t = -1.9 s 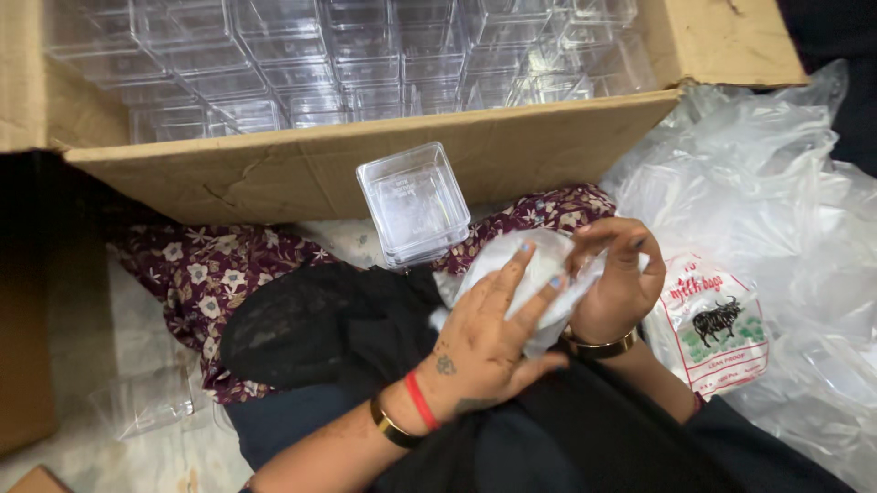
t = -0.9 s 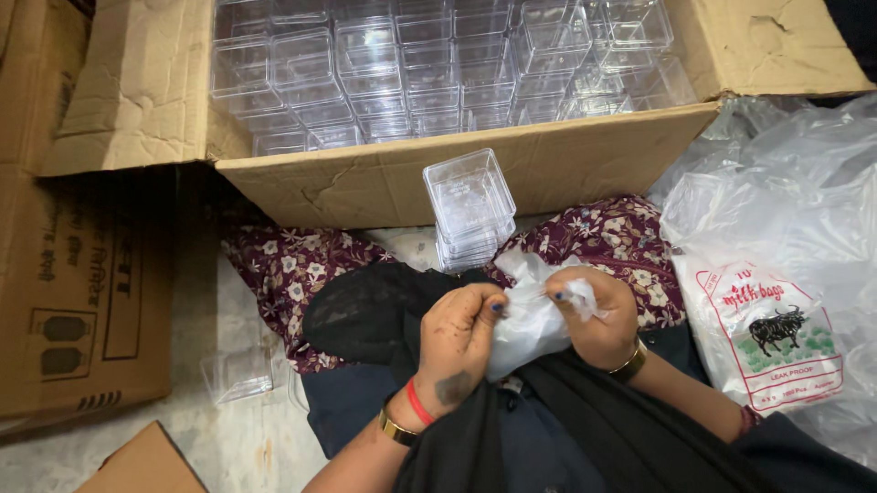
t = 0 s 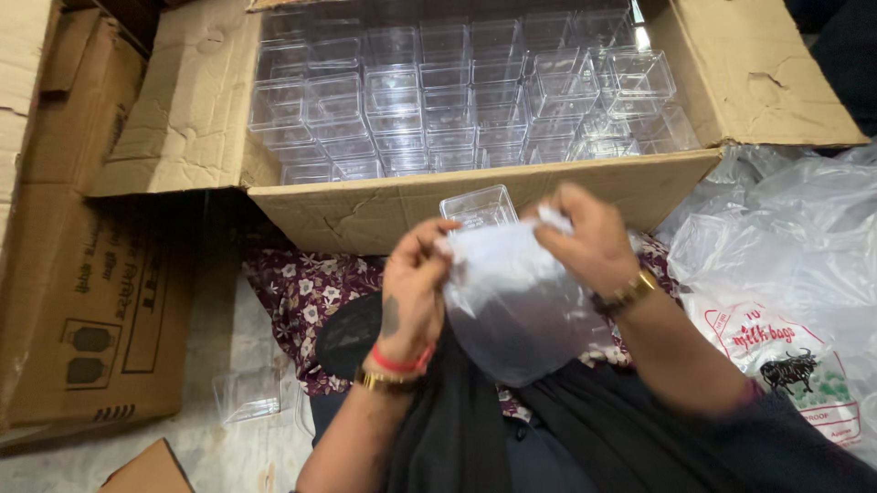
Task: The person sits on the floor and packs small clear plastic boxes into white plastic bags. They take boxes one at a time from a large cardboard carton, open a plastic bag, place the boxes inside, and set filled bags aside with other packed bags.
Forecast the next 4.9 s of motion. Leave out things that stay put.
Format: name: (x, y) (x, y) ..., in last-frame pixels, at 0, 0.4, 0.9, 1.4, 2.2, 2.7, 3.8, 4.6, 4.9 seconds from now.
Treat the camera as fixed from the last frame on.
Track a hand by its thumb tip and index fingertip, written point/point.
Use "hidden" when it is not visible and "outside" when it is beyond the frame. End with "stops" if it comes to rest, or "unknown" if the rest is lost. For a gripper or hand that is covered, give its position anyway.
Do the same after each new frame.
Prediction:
bunch of white plastic bags: (575, 294) (537, 253) (549, 304) (553, 401) (579, 357) (599, 324) (575, 347) (569, 346) (587, 355)
clear plastic box: (480, 219) (480, 219) (493, 247) (505, 345) hidden hidden hidden hidden hidden
thin white plastic bag: (510, 301) (479, 264) (496, 247) (496, 352) (830, 256) hidden hidden hidden hidden
thin white plastic bag: hidden hidden hidden hidden hidden hidden hidden (553, 325) (516, 382)
left hand: (446, 262)/(442, 250) (436, 228)/(435, 203) (451, 239)/(452, 221) (445, 280)/(452, 274) (463, 324)/(434, 289) (597, 348)/(570, 279) (528, 306)/(529, 316) (498, 292)/(513, 301) (440, 272)/(452, 284)
right hand: (538, 230)/(544, 221) (522, 220)/(517, 196) (519, 228)/(512, 223) (539, 345)/(516, 309) (821, 253)/(850, 268) (612, 266)/(596, 253) (570, 299)/(562, 294) (618, 289)/(586, 310) (557, 308)/(560, 310)

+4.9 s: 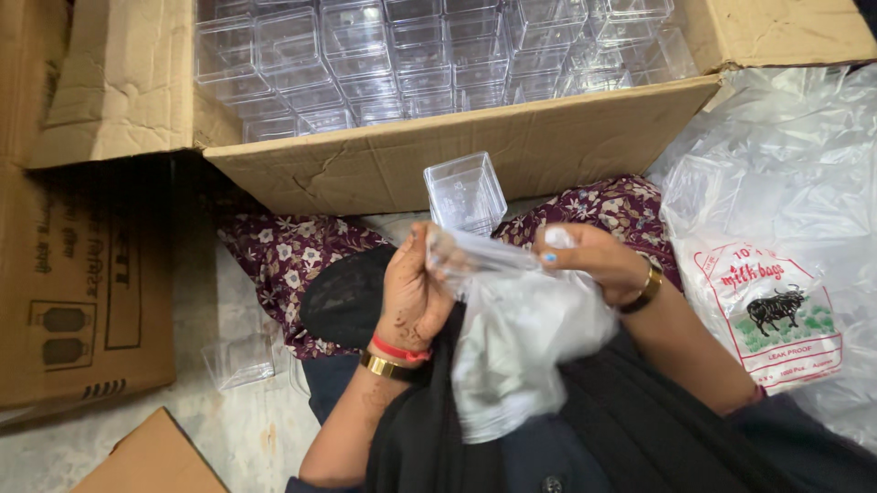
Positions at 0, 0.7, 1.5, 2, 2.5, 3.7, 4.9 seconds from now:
bunch of white plastic bags: (573, 304) (511, 225) (534, 293) (625, 287) (648, 278) (542, 293) (526, 260)
clear plastic box: (463, 196) (468, 226) (473, 250) (649, 217) hidden hidden hidden
thin white plastic bag: (500, 336) (442, 155) (471, 257) (638, 223) hidden hidden hidden
left hand: (415, 228)/(429, 240) (416, 183)/(414, 167) (420, 210)/(426, 204) (454, 273)/(435, 246) (525, 280)/(518, 239) (505, 250)/(508, 255) (433, 202)/(431, 178)
right hand: (541, 258)/(545, 260) (511, 180)/(496, 159) (499, 212)/(492, 202) (670, 231)/(689, 202) (693, 208)/(671, 198) (558, 242)/(543, 248) (500, 195)/(490, 188)

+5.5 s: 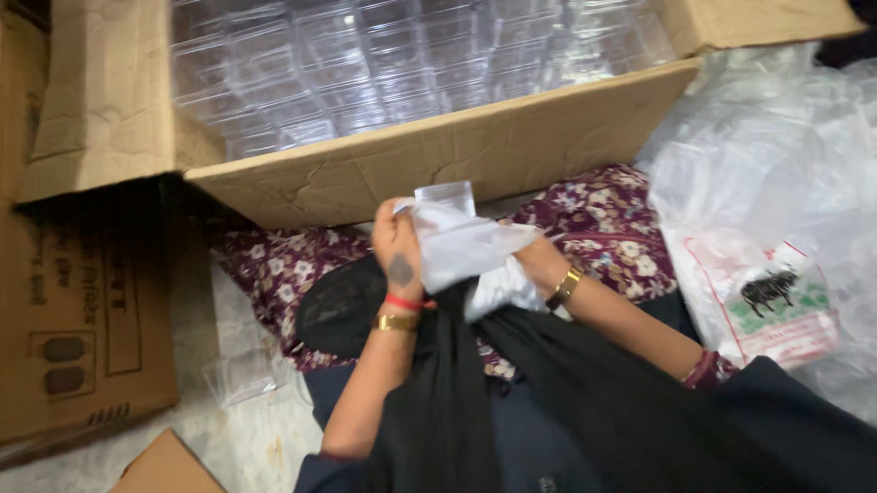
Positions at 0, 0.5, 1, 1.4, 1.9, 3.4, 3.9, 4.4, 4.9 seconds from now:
bunch of white plastic bags: (504, 288) (674, 274) (641, 273) (609, 273) (562, 271) (524, 262) (536, 258) (529, 255) (553, 296)
clear plastic box: (463, 249) (689, 191) hidden hidden hidden hidden hidden hidden hidden
clear plastic box: (444, 205) (444, 205) (444, 205) (444, 205) (444, 205) (444, 205) (444, 205) (458, 236) (483, 278)
thin white plastic bag: (466, 246) (673, 192) (777, 162) hidden hidden hidden hidden hidden hidden
thin white plastic bag: hidden hidden hidden hidden hidden (455, 218) (460, 245) (460, 228) (482, 277)
left hand: (405, 208)/(414, 208) (426, 262)/(411, 241) (445, 278)/(429, 255) (460, 272)/(442, 242) (528, 248)/(524, 249) (414, 196)/(407, 187) (418, 208)/(418, 193) (424, 219)/(424, 210) (426, 240)/(426, 230)
right hand: (498, 231)/(485, 230) (699, 199)/(743, 159) (779, 193)/(809, 139) (757, 157)/(783, 124) (576, 240)/(552, 214) (471, 185)/(474, 174) (481, 203)/(466, 196) (483, 216)/(476, 202) (513, 286)/(513, 249)

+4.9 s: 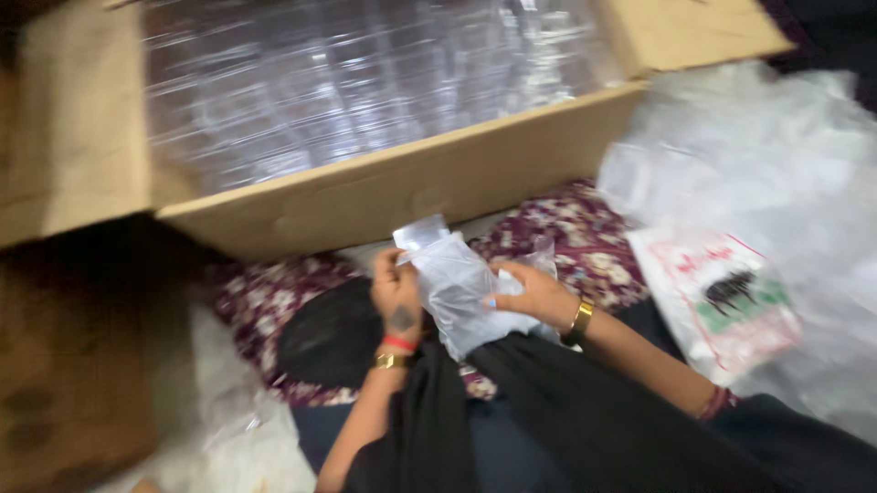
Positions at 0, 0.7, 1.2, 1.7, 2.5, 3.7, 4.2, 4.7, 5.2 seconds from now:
bunch of white plastic bags: (534, 308) (530, 295) (525, 283) (521, 285) (525, 300) (503, 282) (555, 235) (533, 316) (504, 283)
clear plastic box: (463, 294) (702, 154) hidden hidden hidden hidden hidden hidden hidden
thin white plastic bag: (463, 294) (701, 158) hidden hidden hidden hidden hidden hidden hidden
thin white plastic bag: hidden hidden hidden hidden (493, 287) (433, 256) (444, 300) (463, 319) (442, 243)
left hand: (406, 260)/(406, 251) (420, 274)/(408, 258) (488, 252)/(489, 253) (480, 257)/(482, 262) (433, 265)/(448, 261) (400, 231)/(392, 221) (374, 265)/(380, 259) (422, 257)/(436, 262) (399, 232)/(395, 222)
right hand: (494, 301)/(492, 265) (689, 168)/(709, 142) (530, 242)/(507, 234) (526, 234)/(508, 233) (511, 243)/(511, 263) (451, 219)/(445, 221) (589, 202)/(584, 205) (486, 250)/(465, 270) (454, 213)/(459, 206)

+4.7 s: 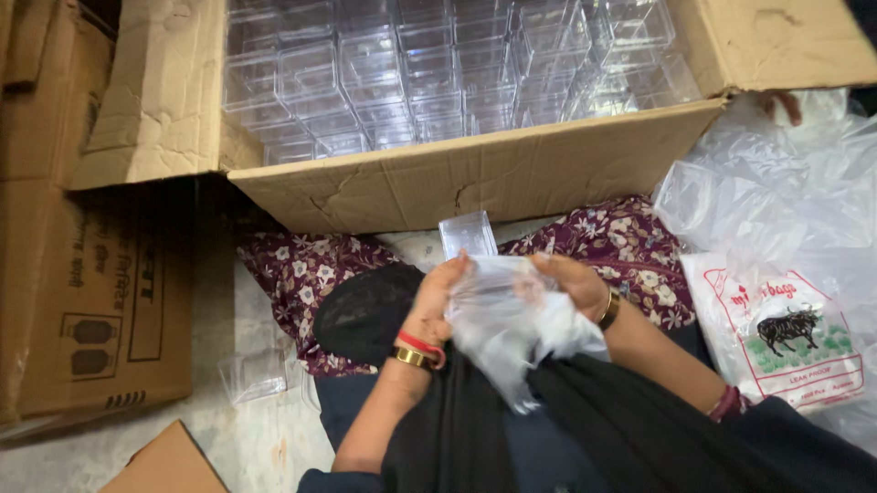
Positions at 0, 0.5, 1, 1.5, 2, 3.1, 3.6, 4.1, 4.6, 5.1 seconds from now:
bunch of white plastic bags: (569, 329) (538, 291) (536, 292) (533, 302) (596, 297) (503, 261) (502, 277) (511, 288) (519, 293) (516, 296)
clear plastic box: (467, 237) (467, 237) (460, 232) (472, 248) (548, 206) hidden hidden hidden hidden hidden
thin white plastic bag: (496, 322) (481, 243) (482, 257) (490, 266) (556, 218) hidden hidden hidden hidden hidden
left hand: (462, 254)/(476, 261) (440, 227)/(438, 217) (437, 244)/(438, 220) (445, 250)/(446, 235) (436, 232)/(430, 225) (475, 241)/(470, 235) (459, 238)/(458, 243) (436, 240)/(440, 236) (445, 238)/(439, 232) (438, 237)/(439, 222)
right hand: (530, 256)/(504, 273) (497, 215)/(503, 209) (499, 232)/(492, 211) (494, 238)/(494, 233) (602, 241)/(591, 230) (492, 204)/(478, 206) (488, 234)/(487, 234) (491, 227)/(486, 245) (496, 231)/(505, 228) (493, 230)/(486, 220)

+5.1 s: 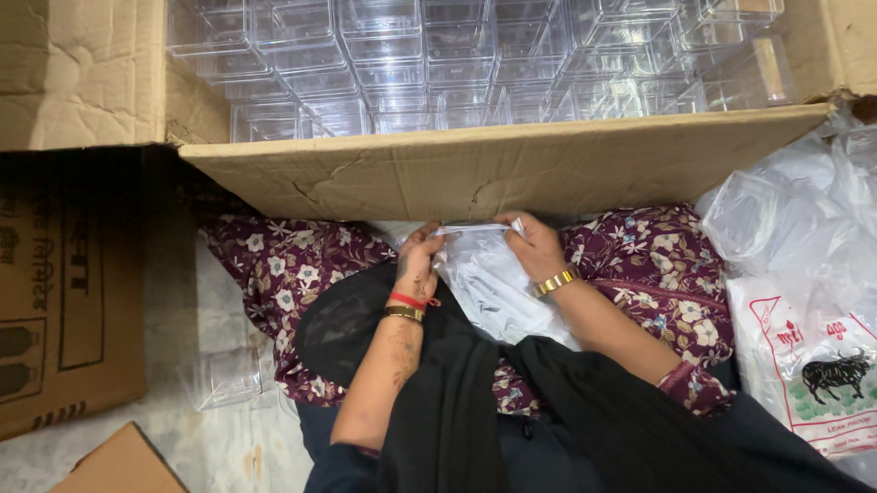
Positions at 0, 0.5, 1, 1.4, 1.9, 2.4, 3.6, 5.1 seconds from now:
bunch of white plastic bags: (528, 312) (525, 305) (569, 329) (602, 319) (649, 305) (521, 291) (529, 303) (546, 322)
clear plastic box: (476, 249) (477, 256) (497, 278) hidden hidden hidden hidden hidden
clear plastic box: hidden hidden hidden (474, 243) (474, 243) (474, 243) (474, 243) (488, 272)
left hand: (442, 236)/(443, 216) (446, 237)/(431, 221) (450, 229)/(452, 227) (450, 225)/(441, 212) (479, 232)/(487, 219) (486, 242)/(484, 243) (447, 227)/(446, 218) (452, 234)/(457, 225)
right hand: (507, 233)/(500, 220) (497, 235)/(492, 226) (533, 264)/(526, 239) unknown

